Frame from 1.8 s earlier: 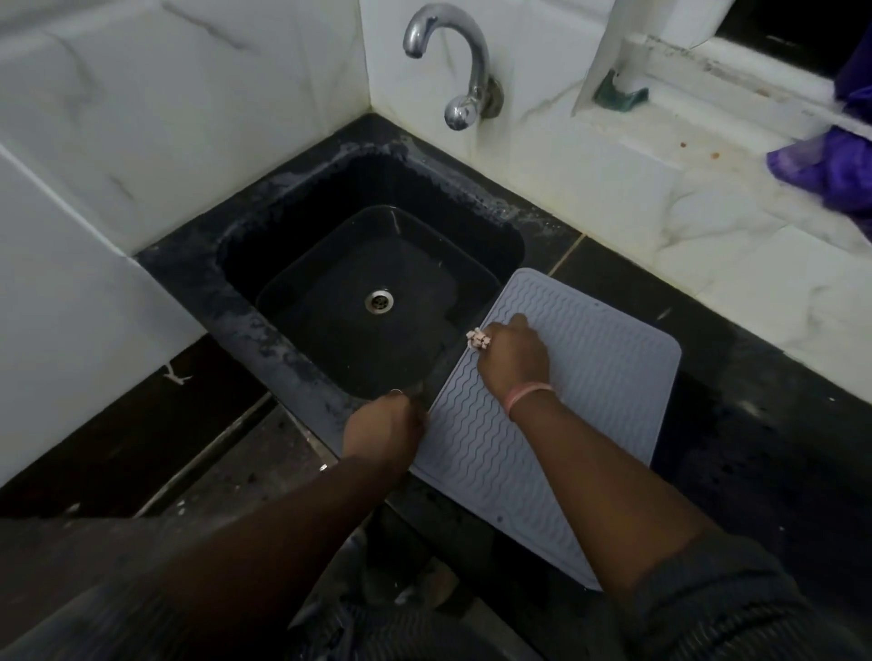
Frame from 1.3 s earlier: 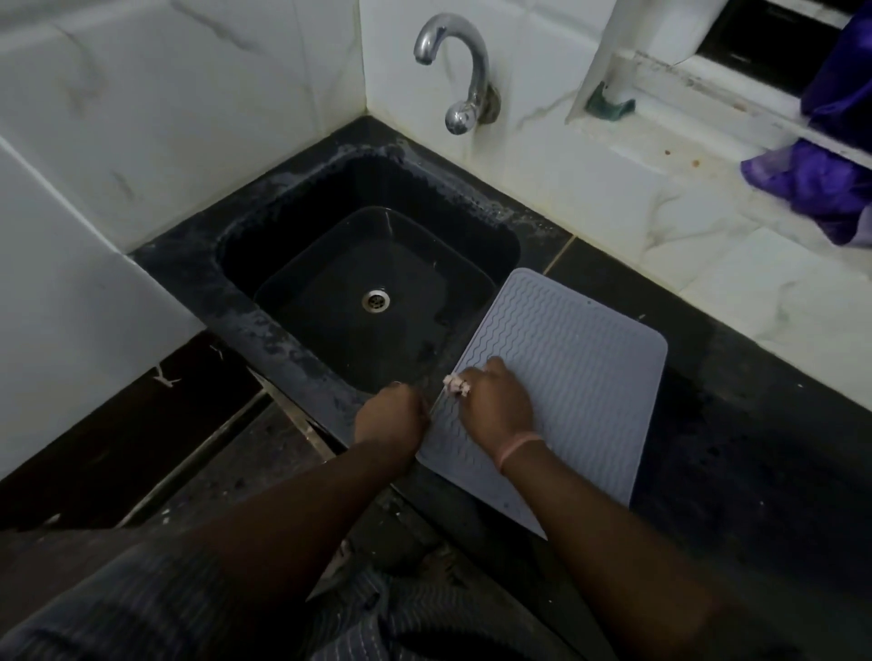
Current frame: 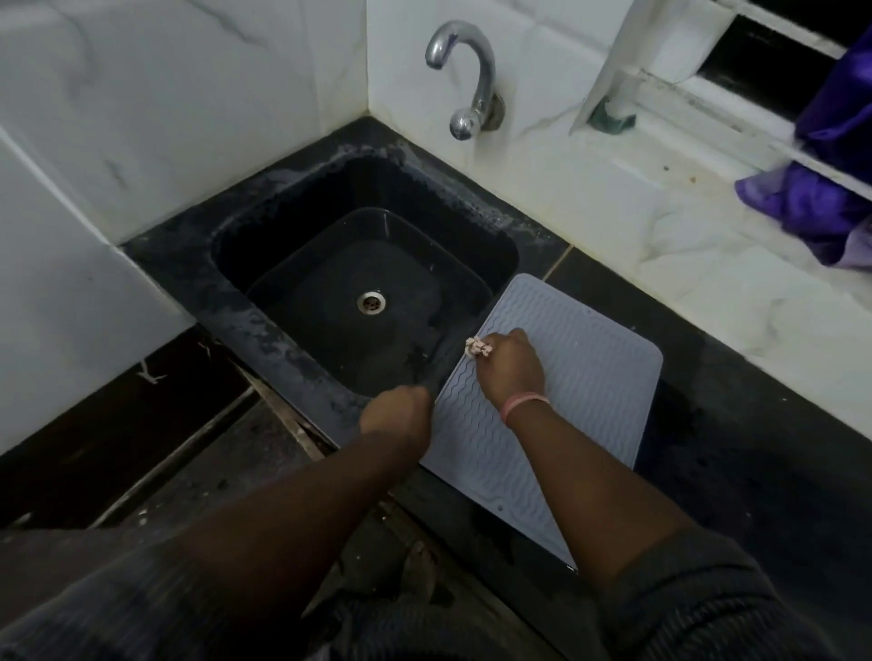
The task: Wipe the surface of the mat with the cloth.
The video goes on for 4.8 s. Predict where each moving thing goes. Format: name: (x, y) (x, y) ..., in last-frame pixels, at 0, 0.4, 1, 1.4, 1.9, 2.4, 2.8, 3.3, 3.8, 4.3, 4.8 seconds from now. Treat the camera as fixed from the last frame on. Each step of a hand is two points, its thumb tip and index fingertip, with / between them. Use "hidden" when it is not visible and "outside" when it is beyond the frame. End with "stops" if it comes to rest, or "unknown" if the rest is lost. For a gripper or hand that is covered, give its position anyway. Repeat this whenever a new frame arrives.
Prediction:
pink checked cloth: (478, 348) (472, 364) (492, 341) (520, 281) (546, 321) (552, 360) (544, 356) (549, 346) (576, 379) (579, 397) (597, 365)
left hand: (420, 410)/(420, 409) (450, 400)/(450, 392) (482, 367)/(479, 350) (483, 365)/(479, 346) (515, 309)/(515, 335) (528, 347)/(536, 335) (509, 281)/(525, 307) (486, 262)/(533, 275) (565, 338)/(565, 345) (565, 318)/(577, 366) (572, 329)/(556, 349)
right hand: (484, 352)/(485, 353) (477, 368)/(478, 368) (495, 343)/(493, 338) (530, 288)/(527, 284) (560, 298)/(532, 300) (597, 343)/(559, 333) (573, 370)/(588, 353) (596, 344)/(608, 330) (613, 382)/(612, 388) (593, 362)/(586, 349) (617, 339)/(610, 332)

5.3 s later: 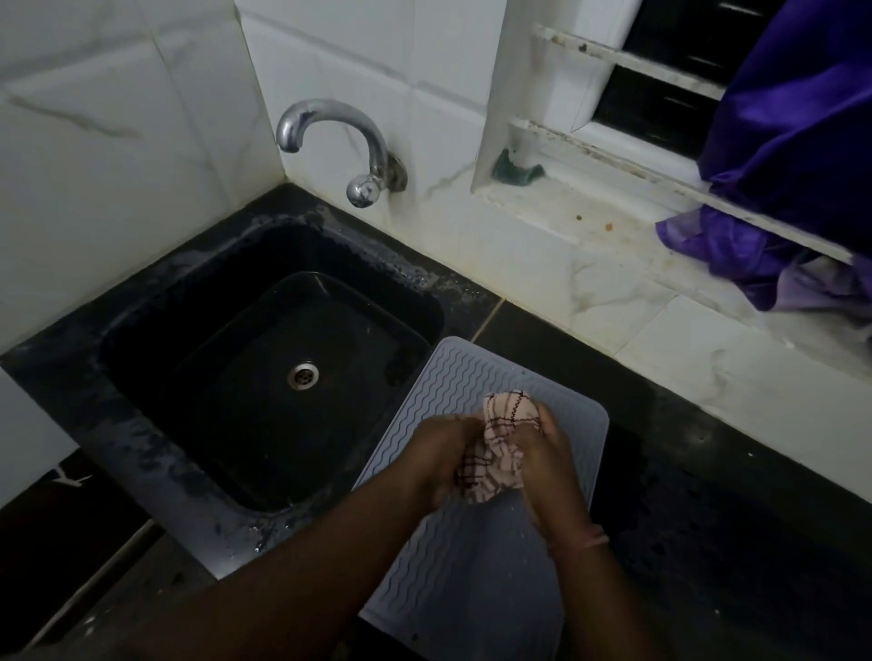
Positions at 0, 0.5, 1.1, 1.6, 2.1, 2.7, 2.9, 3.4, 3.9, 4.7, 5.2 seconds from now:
pink checked cloth: (499, 442) (488, 431) (488, 418) (460, 370) (458, 384) (408, 482) (451, 402) (401, 509) (434, 425) (420, 490) (357, 602)
left hand: (477, 422)/(495, 433) (483, 397)/(500, 412) (455, 387)/(463, 390) (429, 420)/(444, 365) (412, 426)/(445, 367) (416, 426)/(440, 362) (417, 428)/(441, 361) (418, 424)/(441, 361) (381, 459)/(400, 426) (362, 491)/(375, 449) (354, 508)/(349, 494)
right hand: (513, 425)/(505, 397) (463, 456)/(520, 389) (487, 407)/(496, 390) (464, 379)/(458, 362) (460, 384)/(453, 380) (421, 495)/(402, 471) (450, 403)/(446, 398) (411, 524)/(398, 493) (442, 441)/(437, 418) (417, 498)/(419, 493) (368, 617)/(352, 594)

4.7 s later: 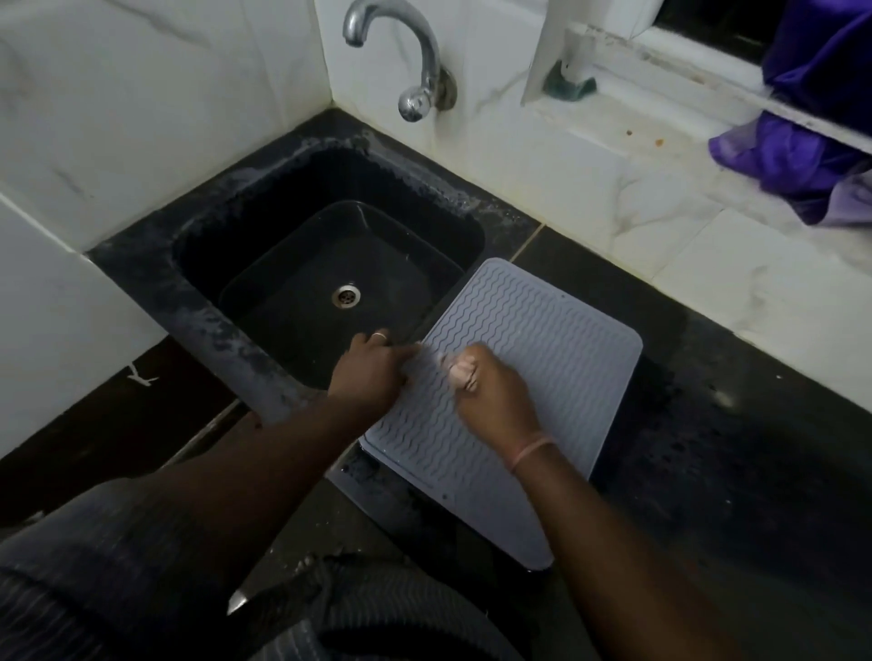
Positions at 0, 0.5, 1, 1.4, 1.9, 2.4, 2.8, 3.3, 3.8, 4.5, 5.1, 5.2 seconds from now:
pink checked cloth: (463, 372) (406, 455) (397, 435) (437, 382) (389, 428) (439, 329) (429, 347) (457, 315) (498, 263) (504, 300) (494, 332) (480, 354)
left hand: (409, 375)/(421, 342) (403, 385)/(396, 380) (363, 428)/(368, 429) (365, 422)/(369, 433) (355, 421)/(359, 429) (372, 413)/(372, 418) (393, 396)/(395, 400) (425, 364)/(425, 355) (439, 352)/(443, 342) stops
right hand: (459, 379)/(462, 373) (415, 468)/(402, 449) (387, 454)/(382, 419) (436, 395)/(424, 379) (388, 436)/(372, 411) (437, 335)/(431, 322) (427, 355)/(416, 337) (453, 326)/(446, 304) (504, 278)/(498, 262) (505, 305)/(500, 289) (493, 340)/(489, 322) (477, 356)/(474, 346)

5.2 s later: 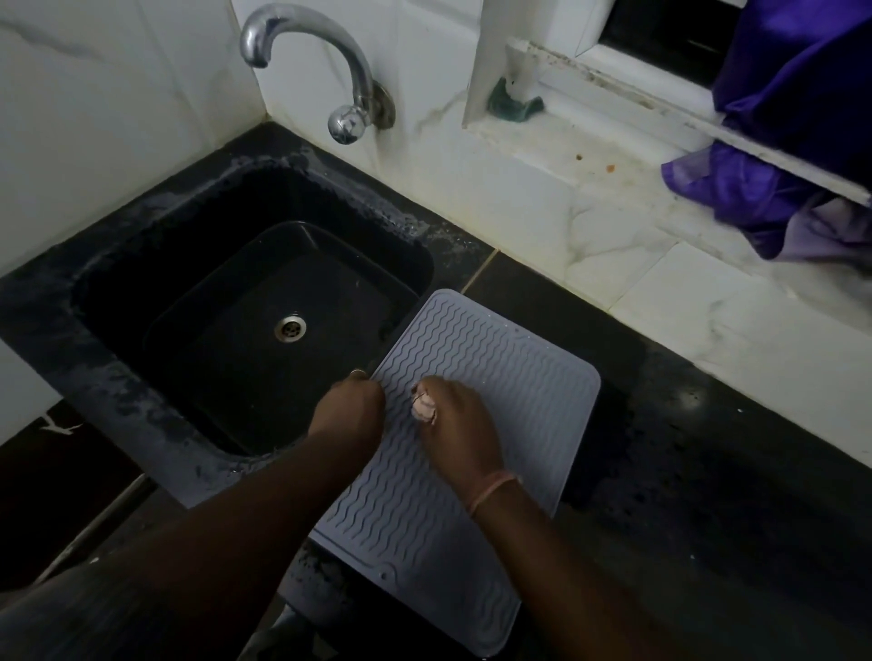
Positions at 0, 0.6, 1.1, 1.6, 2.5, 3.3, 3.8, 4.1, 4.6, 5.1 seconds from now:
pink checked cloth: (424, 406) (476, 319) (430, 407) (469, 345) (425, 413) (438, 409) (375, 502) (417, 500) (432, 409) (373, 496)
left hand: (381, 407)/(383, 398) (378, 407)/(380, 398) (379, 412)/(380, 404) (382, 458)/(400, 398) (359, 476)/(397, 400) (343, 475)/(397, 398) (352, 476)/(398, 398) (341, 478)/(392, 402) (345, 479)/(396, 404) (352, 471)/(398, 399)
right hand: (421, 409)/(417, 399) (478, 334)/(479, 315) (423, 416)/(426, 399) (472, 357)/(472, 341) (423, 426)/(423, 414) (428, 423)/(433, 401) (370, 520)/(369, 498) (406, 484)/(404, 479) (419, 418)/(440, 404) (364, 500)/(381, 492)

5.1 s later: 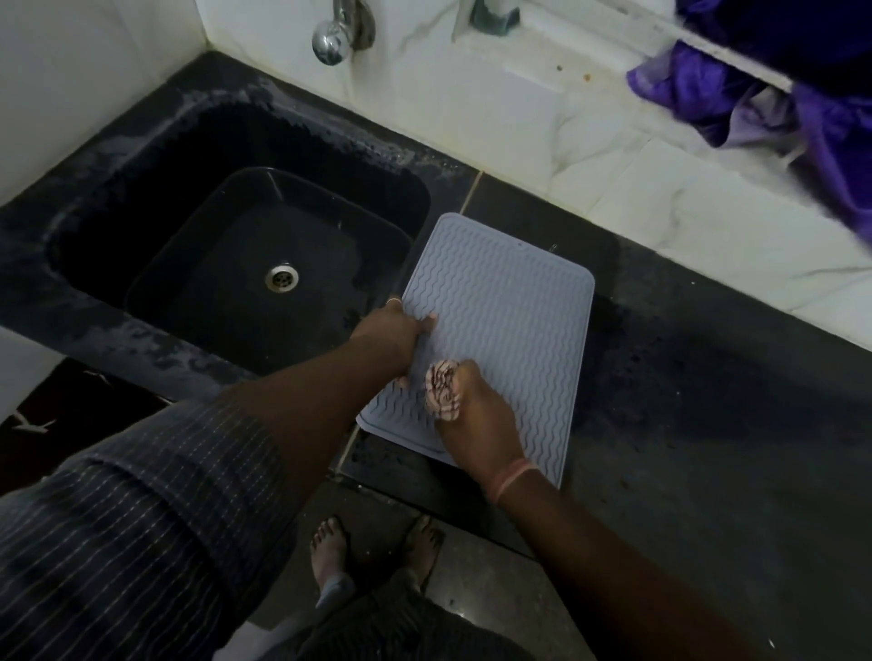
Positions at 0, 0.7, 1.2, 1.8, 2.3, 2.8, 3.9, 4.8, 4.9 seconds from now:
pink checked cloth: (443, 388) (452, 311) (448, 389) (405, 354) (418, 394) (419, 351) (454, 407) (455, 398) (459, 392)
left hand: (407, 381)/(431, 314) (413, 412)/(405, 350) (408, 410)/(406, 351) (382, 406)/(368, 398) (365, 417)/(359, 409) (354, 415)/(354, 419) (434, 446)/(422, 387) (431, 410)/(417, 403) (421, 388)/(415, 414)
right hand: (436, 394)/(450, 384) (454, 333)/(468, 292) (435, 393)/(458, 362) (412, 375)/(415, 339) (406, 413)/(423, 374) (421, 368)/(421, 337) (444, 423)/(466, 400) (461, 426)/(480, 383) (461, 417)/(481, 384)

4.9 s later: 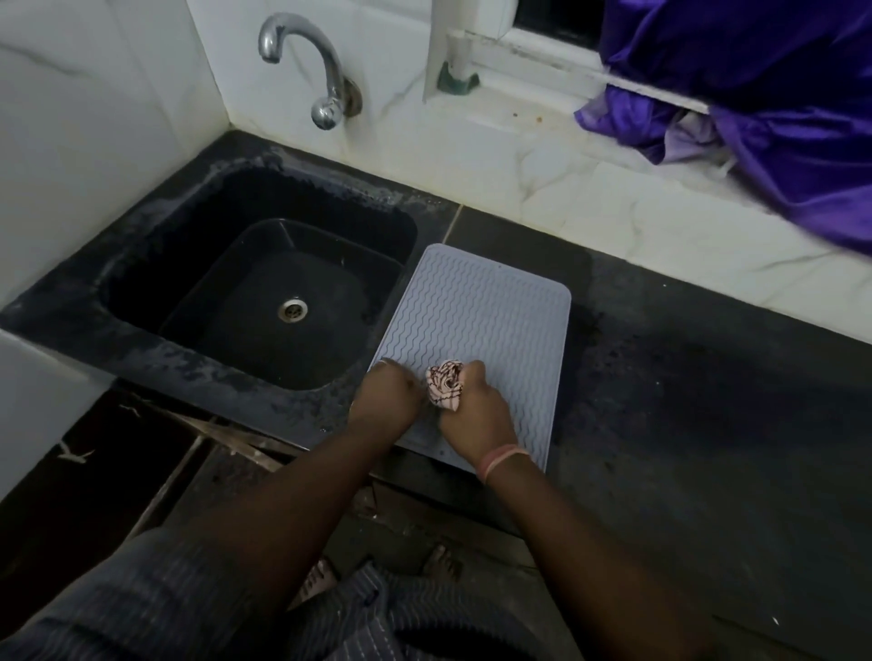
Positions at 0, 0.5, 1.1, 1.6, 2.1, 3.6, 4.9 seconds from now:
pink checked cloth: (444, 384) (482, 379) (444, 402) (478, 332) (457, 370) (485, 281) (472, 341)
left hand: (409, 382)/(407, 405) (417, 373)/(406, 392) (424, 407)/(415, 355) (441, 444)/(420, 358) (449, 460)/(424, 359) (450, 442)/(422, 359) (444, 315)/(429, 294)
right hand: (447, 406)/(464, 377) (478, 379)/(499, 364) (436, 426)/(443, 375) (477, 345)/(481, 315) (453, 383)/(455, 347) (479, 293)/(492, 265) (461, 349)/(469, 322)

